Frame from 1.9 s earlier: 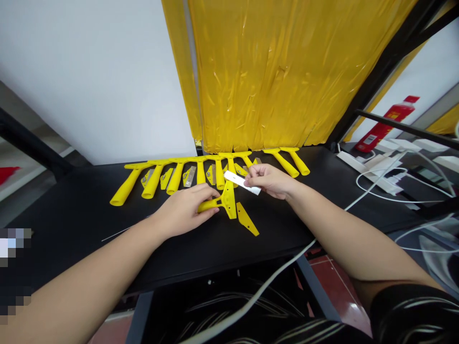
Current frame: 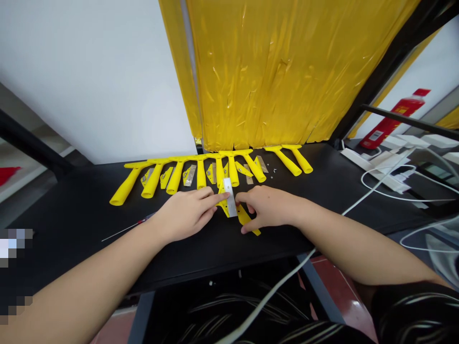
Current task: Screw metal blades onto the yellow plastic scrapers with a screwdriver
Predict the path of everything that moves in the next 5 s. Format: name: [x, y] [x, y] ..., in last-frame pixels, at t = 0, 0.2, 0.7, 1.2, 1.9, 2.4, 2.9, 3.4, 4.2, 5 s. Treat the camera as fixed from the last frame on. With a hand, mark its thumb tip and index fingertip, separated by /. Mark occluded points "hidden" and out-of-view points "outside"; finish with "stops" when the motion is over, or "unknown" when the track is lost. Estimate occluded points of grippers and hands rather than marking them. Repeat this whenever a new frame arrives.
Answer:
metal blade: [230, 197] [231, 199] [233, 204] [234, 203] [233, 202] [233, 203] [233, 207] [237, 212] [238, 203] [239, 200]
yellow clamp plate: [245, 219] [249, 208] [247, 191] [249, 183] [247, 180] [239, 188] [239, 196] [229, 202] stops
left hand: [213, 206]/[230, 194] [215, 208]/[230, 198] [216, 211]/[229, 205] [217, 211]/[226, 204] [217, 211]/[223, 202] [216, 210]/[223, 199] [217, 210]/[221, 200] [216, 210]/[225, 200] [219, 209]/[228, 200] [219, 209]/[222, 199]
right hand: [243, 234]/[238, 211] [255, 217]/[252, 210] [255, 190]/[251, 192] [250, 185]/[257, 181] [247, 187]/[251, 172] [243, 190]/[242, 187] [235, 194]/[241, 188] [228, 197]/[238, 190] [235, 195]/[237, 190] [231, 199]/[233, 194]

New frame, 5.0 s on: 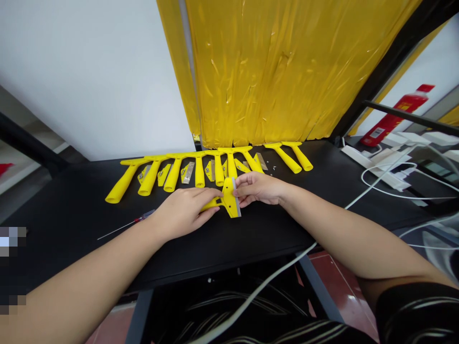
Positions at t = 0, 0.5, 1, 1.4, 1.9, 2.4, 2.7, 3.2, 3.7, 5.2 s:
yellow plastic scraper: [214, 203] [222, 202] [222, 203] [223, 204] [222, 205] [223, 205] [224, 207] [222, 207] [220, 205] [218, 196]
metal blade: [237, 198] [236, 197] [236, 197] [236, 198] [236, 198] [237, 199] [239, 204] [240, 205] [236, 200] [230, 177]
yellow clamp plate: [230, 198] [230, 197] [230, 197] [230, 198] [230, 198] [231, 199] [232, 203] [233, 204] [231, 200] [226, 189]
left hand: [218, 207]/[221, 197] [216, 206]/[227, 201] [217, 207]/[226, 202] [216, 207]/[225, 202] [216, 208]/[226, 202] [218, 208]/[227, 203] [219, 210]/[228, 203] [219, 209]/[230, 199] [217, 209]/[227, 198] [216, 201]/[223, 187]
right hand: [230, 197]/[231, 192] [229, 197]/[231, 193] [268, 159]/[265, 160] [275, 166]/[270, 162] [271, 163]/[268, 166] [240, 185]/[240, 184] [230, 191]/[234, 189] [230, 193]/[232, 179] [276, 175]/[272, 175] [226, 201]/[232, 193]

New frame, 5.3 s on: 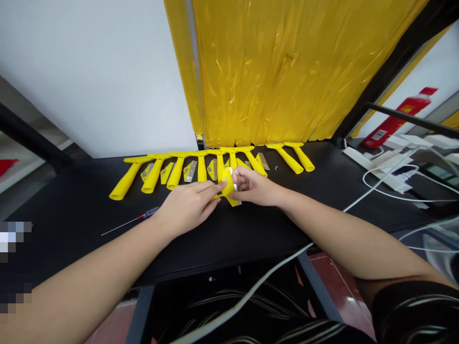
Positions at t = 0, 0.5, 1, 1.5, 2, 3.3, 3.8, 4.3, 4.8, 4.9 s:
yellow plastic scraper: [220, 195] [221, 197] [221, 200] [219, 198] [219, 193] [195, 202] [199, 205] [182, 194] [158, 179] [158, 179]
metal blade: [232, 176] [237, 187] [240, 193] [242, 192] [240, 190] [222, 162] [225, 163] [212, 151] [178, 125] [178, 124]
yellow clamp plate: [229, 188] [232, 191] [233, 195] [235, 193] [234, 190] [218, 168] [222, 171] [208, 159] [176, 135] [177, 135]
small screw: hidden [229, 181] [231, 184] hidden hidden [213, 164] [218, 168] [200, 154] [164, 131] [165, 131]
small screw: [235, 187] hidden hidden hidden hidden hidden hidden [219, 164] [192, 141] [193, 140]
left hand: [219, 199]/[225, 186] [221, 201]/[227, 188] [222, 204]/[231, 189] [215, 206]/[232, 204] [214, 203]/[232, 200] [212, 186]/[207, 172] [217, 189]/[212, 174] [200, 176]/[193, 160] [171, 159]/[165, 132] [170, 159]/[165, 134]
right hand: [229, 201]/[237, 185] [229, 205]/[226, 192] [227, 196]/[232, 188] [229, 194]/[234, 186] [244, 170]/[245, 170] [233, 185]/[233, 183] [232, 184]/[236, 177] [233, 179]/[240, 169] [184, 231]/[167, 223] [169, 227]/[153, 222]

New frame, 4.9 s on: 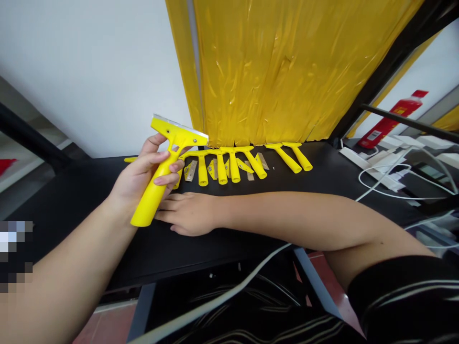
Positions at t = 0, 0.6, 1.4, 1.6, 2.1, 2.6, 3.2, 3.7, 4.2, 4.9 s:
yellow plastic scraper: [161, 178] [181, 188] [186, 189] [186, 190] [185, 189] [185, 189] [185, 190] [187, 190] stops
metal blade: [181, 125] [203, 145] [203, 150] [203, 151] [202, 149] [203, 149] [202, 150] [205, 151] stops
yellow clamp plate: [179, 136] [200, 154] [201, 156] [201, 157] [200, 156] [200, 156] [200, 157] [203, 158] stops
small screwdriver: hidden [219, 210] [238, 161] [239, 161] [239, 161] [240, 161] [240, 163] [240, 164] [239, 165] [237, 167]
small screw: [168, 132] [193, 150] hidden hidden hidden hidden hidden hidden hidden hidden
small screw: [195, 140] [211, 159] [209, 161] [209, 162] [209, 162] [209, 162] [209, 162] [211, 163] hidden hidden
left hand: [173, 159]/[168, 135] [195, 173]/[186, 155] [201, 175]/[189, 161] [201, 174]/[189, 161] [200, 174]/[188, 160] [200, 174]/[188, 161] [199, 175]/[189, 160] [202, 175]/[190, 162] [204, 176]/[193, 166] [204, 178]/[190, 166]
right hand: [171, 225]/[155, 221] [230, 207]/[223, 210] [243, 166]/[247, 163] [243, 166]/[247, 163] [243, 166]/[247, 164] [244, 167]/[248, 164] [244, 168]/[250, 165] [244, 169]/[250, 166] [242, 169]/[243, 166] [240, 168]/[247, 180]

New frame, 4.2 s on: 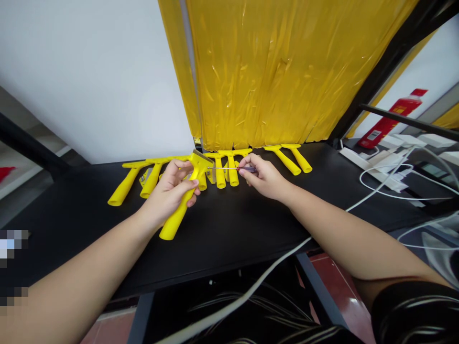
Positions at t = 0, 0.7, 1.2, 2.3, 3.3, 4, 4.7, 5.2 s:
right hand: [240, 173]/[241, 170] [238, 172]/[245, 183] [239, 176]/[244, 174] [233, 174]/[248, 184] [237, 170]/[243, 177] [235, 168]/[245, 182] [235, 168]/[245, 181] [237, 165]/[247, 178]

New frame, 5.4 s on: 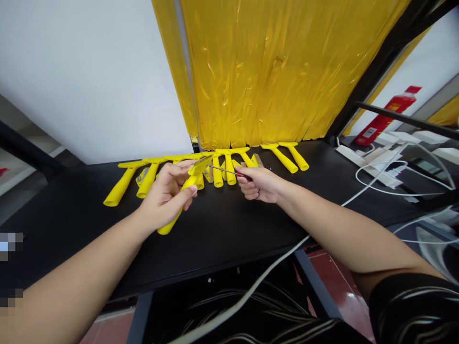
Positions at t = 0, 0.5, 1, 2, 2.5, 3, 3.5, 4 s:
metal blade: [206, 157] [205, 157] [202, 155] [201, 154] [198, 154] [200, 155] [199, 154] [196, 152]
yellow clamp plate: [203, 165] [202, 165] [201, 163] [199, 162] [196, 161] [199, 163] [197, 162] [194, 160]
left hand: [198, 190]/[187, 178] [199, 189]/[188, 177] [198, 186]/[184, 175] [197, 184]/[184, 173] [197, 184]/[182, 172] [197, 185]/[184, 173] [196, 184]/[183, 172] [195, 183]/[179, 170]
right hand: [233, 166]/[245, 181] [233, 162]/[242, 183] [234, 163]/[241, 179] [233, 171]/[237, 171] [232, 176]/[239, 171] [233, 170]/[240, 175] [233, 171]/[240, 178] [234, 176]/[240, 173]

